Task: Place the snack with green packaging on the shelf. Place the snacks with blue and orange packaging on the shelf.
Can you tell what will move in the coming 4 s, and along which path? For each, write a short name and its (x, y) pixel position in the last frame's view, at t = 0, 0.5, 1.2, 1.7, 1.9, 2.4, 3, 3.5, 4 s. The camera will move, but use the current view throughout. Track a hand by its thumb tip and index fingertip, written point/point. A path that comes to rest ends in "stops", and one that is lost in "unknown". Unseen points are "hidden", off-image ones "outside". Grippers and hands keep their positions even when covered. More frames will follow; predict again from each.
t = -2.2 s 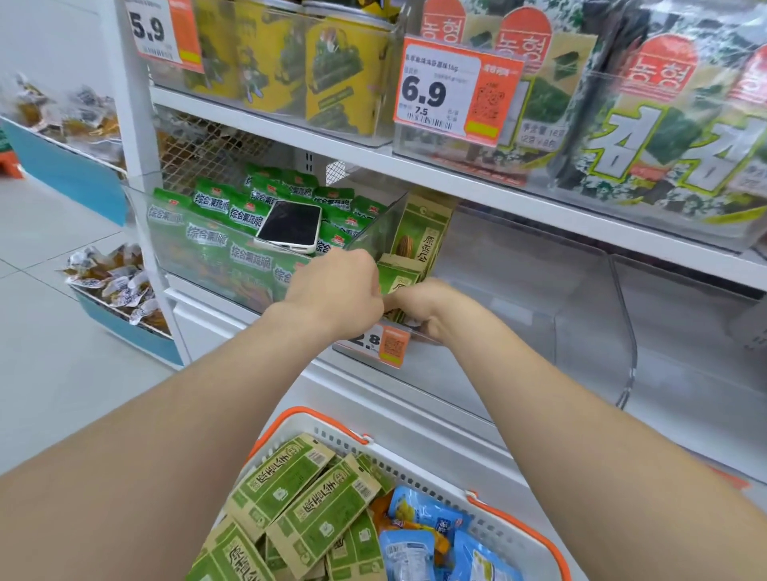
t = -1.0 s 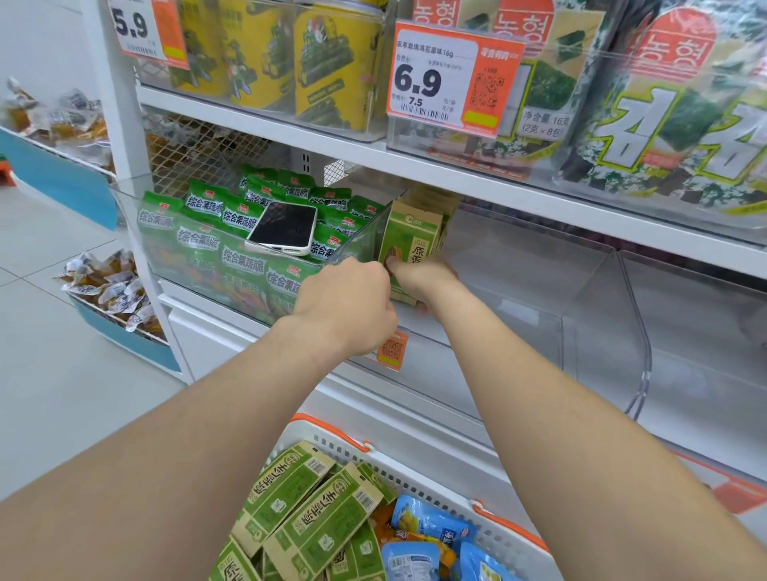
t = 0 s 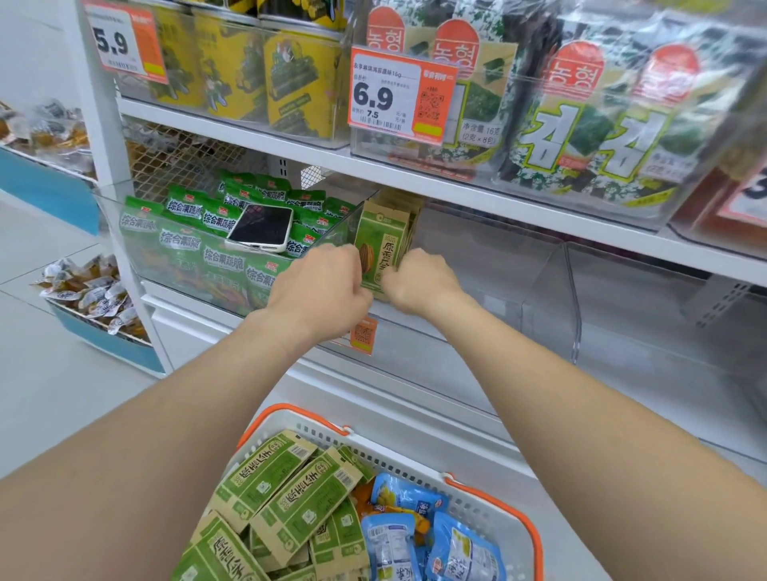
blue snack pouch: (392, 550) (392, 550) (392, 550) outside (394, 549) (461, 485) (574, 393) (644, 356) (712, 358)
left hand: (357, 289)/(356, 289) (410, 466)/(401, 461) (396, 470)/(399, 472) (390, 467)/(394, 469) (372, 472)/(390, 472) (450, 472)/(455, 471) (566, 368)/(564, 360) (643, 428)/(638, 394) (702, 413)/(657, 419)
right hand: (389, 269)/(402, 281) (486, 496)/(503, 508) outside/(370, 543) outside/(410, 576) (407, 562)/(446, 572) (494, 478)/(482, 482) (589, 404)/(616, 360) (664, 334)/(704, 339) (736, 361)/(738, 339)

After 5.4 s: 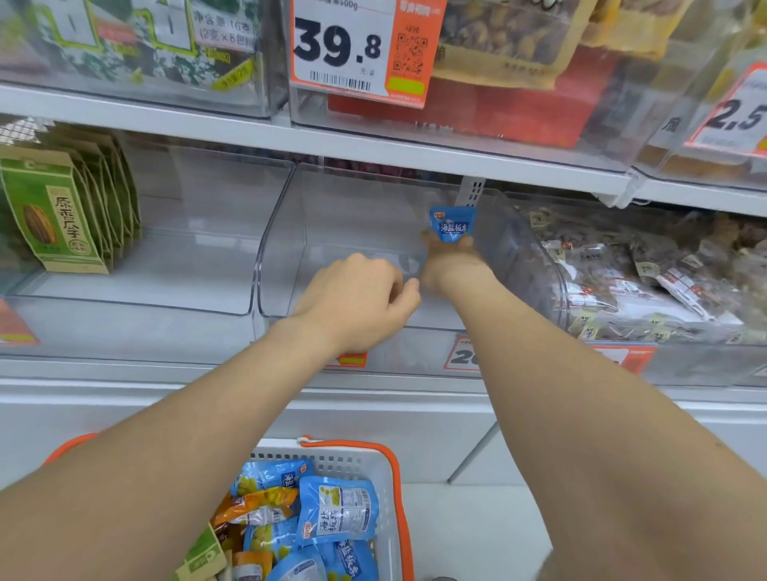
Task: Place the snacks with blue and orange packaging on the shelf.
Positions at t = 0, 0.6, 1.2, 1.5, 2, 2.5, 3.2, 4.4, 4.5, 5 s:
orange snack pouch: (258, 506) (258, 506) (258, 506) (258, 516) (275, 469) (256, 371) (338, 242) (326, 209) (325, 209) (325, 218)
left hand: (411, 281)/(376, 308) (259, 463)/(255, 458) (193, 518)/(201, 525) (210, 508)/(223, 511) (265, 509)/(278, 450) (258, 376)/(257, 369) (290, 287)/(284, 231) (289, 289)/(291, 269) (290, 288)/(292, 265) (244, 300)/(243, 291)
right hand: (435, 277)/(426, 240) (286, 349)/(299, 343) (298, 546)/(299, 538) (294, 556)/(292, 538) (299, 463)/(280, 477) (297, 328)/(278, 326) (335, 253)/(335, 244) (311, 224)/(326, 222) (315, 232)/(323, 227) (305, 247)/(307, 258)

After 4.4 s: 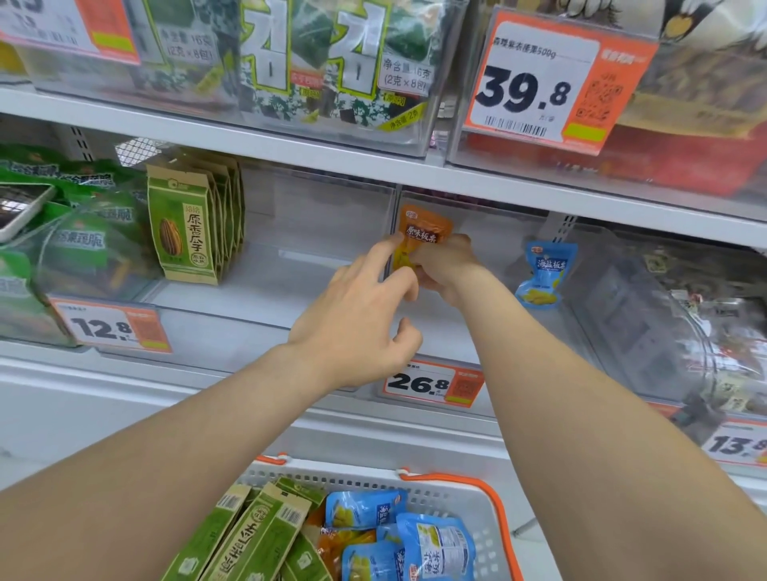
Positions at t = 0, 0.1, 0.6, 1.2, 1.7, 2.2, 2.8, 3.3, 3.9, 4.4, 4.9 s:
blue snack pouch: (436, 549) (436, 549) (436, 549) (436, 549) (421, 538) (420, 528) (478, 428) (570, 299) (546, 300) (556, 285) (567, 284)
left hand: (406, 323)/(408, 302) (406, 322)/(407, 298) (372, 334)/(372, 325) (327, 563)/(311, 560) (330, 556)/(322, 558) (385, 541)/(401, 469) (478, 410)/(474, 384) (596, 323)/(581, 264) (552, 304)/(540, 286) (570, 292)/(540, 264) (527, 292)/(530, 280)
right hand: (411, 252)/(421, 250) (414, 261)/(419, 255) (430, 284)/(426, 293) (462, 546)/(462, 565) outside/(424, 575) (459, 519)/(440, 515) (462, 452)/(461, 365) (577, 299)/(605, 267) (634, 313)/(671, 275) (644, 312)/(642, 299) (559, 306)/(573, 288)

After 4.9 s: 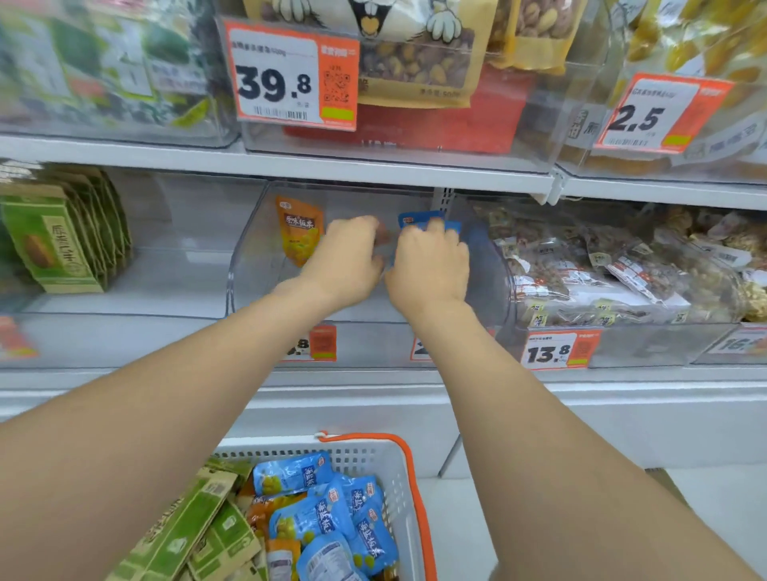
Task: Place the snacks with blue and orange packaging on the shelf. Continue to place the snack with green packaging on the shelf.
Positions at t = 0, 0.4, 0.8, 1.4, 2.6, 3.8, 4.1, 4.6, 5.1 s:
green sunflower seed packet: (177, 528) (177, 528) (177, 528) (162, 537) (143, 365) (35, 234) (27, 245) outside outside
left hand: (371, 255)/(376, 245) (235, 282)/(235, 275) (120, 437)/(120, 448) (134, 423)/(147, 428) (69, 294)/(77, 311) outside outside outside/(1, 323) (32, 401)/(26, 422)
right hand: (399, 263)/(410, 247) (259, 288)/(269, 279) (188, 493)/(180, 495) (162, 573)/(103, 565) (53, 393)/(98, 347) (34, 243)/(54, 234) (38, 252)/(49, 241) (45, 248)/(68, 252) (121, 437)/(119, 448)

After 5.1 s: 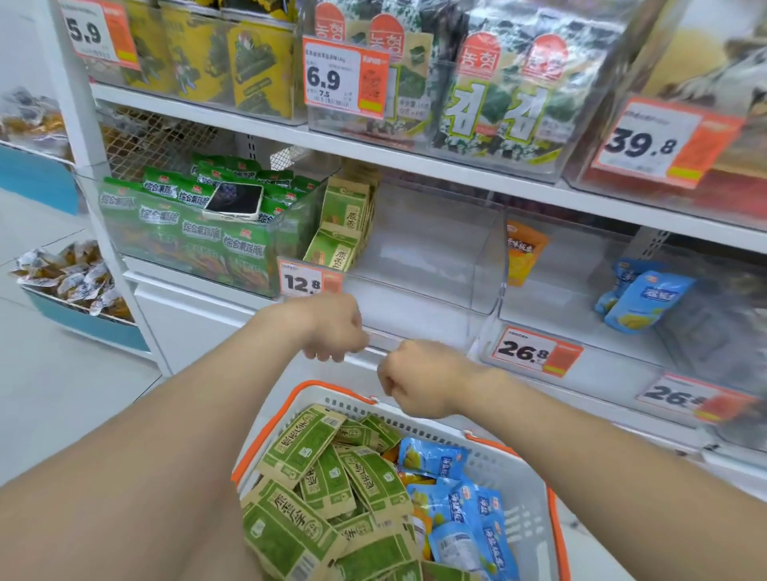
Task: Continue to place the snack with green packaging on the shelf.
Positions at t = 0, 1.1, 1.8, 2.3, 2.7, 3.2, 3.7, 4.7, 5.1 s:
green sunflower seed packet: (374, 482) (370, 440) (382, 301) (372, 282) (382, 223) (334, 240) (341, 229) (330, 235) (326, 248)
left hand: (358, 339)/(348, 353) (369, 386)/(391, 389) (384, 292)/(389, 277) (373, 254)/(380, 271) (304, 269)/(307, 259) (307, 266)/(305, 260) (308, 266)/(306, 258) (308, 265)/(310, 262) (321, 265)/(302, 269)
right hand: (403, 385)/(392, 392) (384, 466)/(360, 439) (408, 280)/(406, 281) (393, 266)/(393, 269) (384, 226)/(401, 225) (324, 277)/(333, 261) (326, 251)/(344, 239) (305, 259)/(331, 250) (352, 241)/(353, 251)

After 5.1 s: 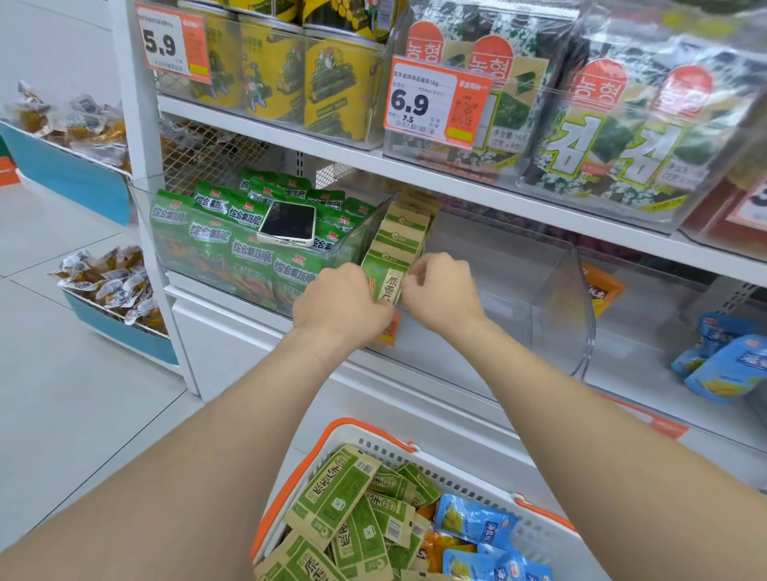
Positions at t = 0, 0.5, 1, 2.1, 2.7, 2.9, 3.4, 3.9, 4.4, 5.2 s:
green sunflower seed packet: outside outside outside (424, 300) (428, 291) (424, 290) (414, 246) (380, 268) (376, 259) (376, 266)
left hand: (382, 302)/(362, 305) (417, 455)/(405, 450) (443, 482)/(433, 471) (392, 263)/(412, 269) (400, 258)/(397, 252) (397, 253)/(386, 250) (336, 299)/(353, 284) (367, 307)/(363, 303) (370, 311)/(369, 300) (369, 319)/(365, 306)
right hand: (414, 275)/(411, 285) (462, 554)/(451, 543) outside (368, 328)/(442, 282) (455, 307)/(420, 301) (437, 273)/(420, 283) (418, 242)/(440, 239) (381, 315)/(378, 300) (358, 288)/(410, 255) (388, 280)/(387, 282)

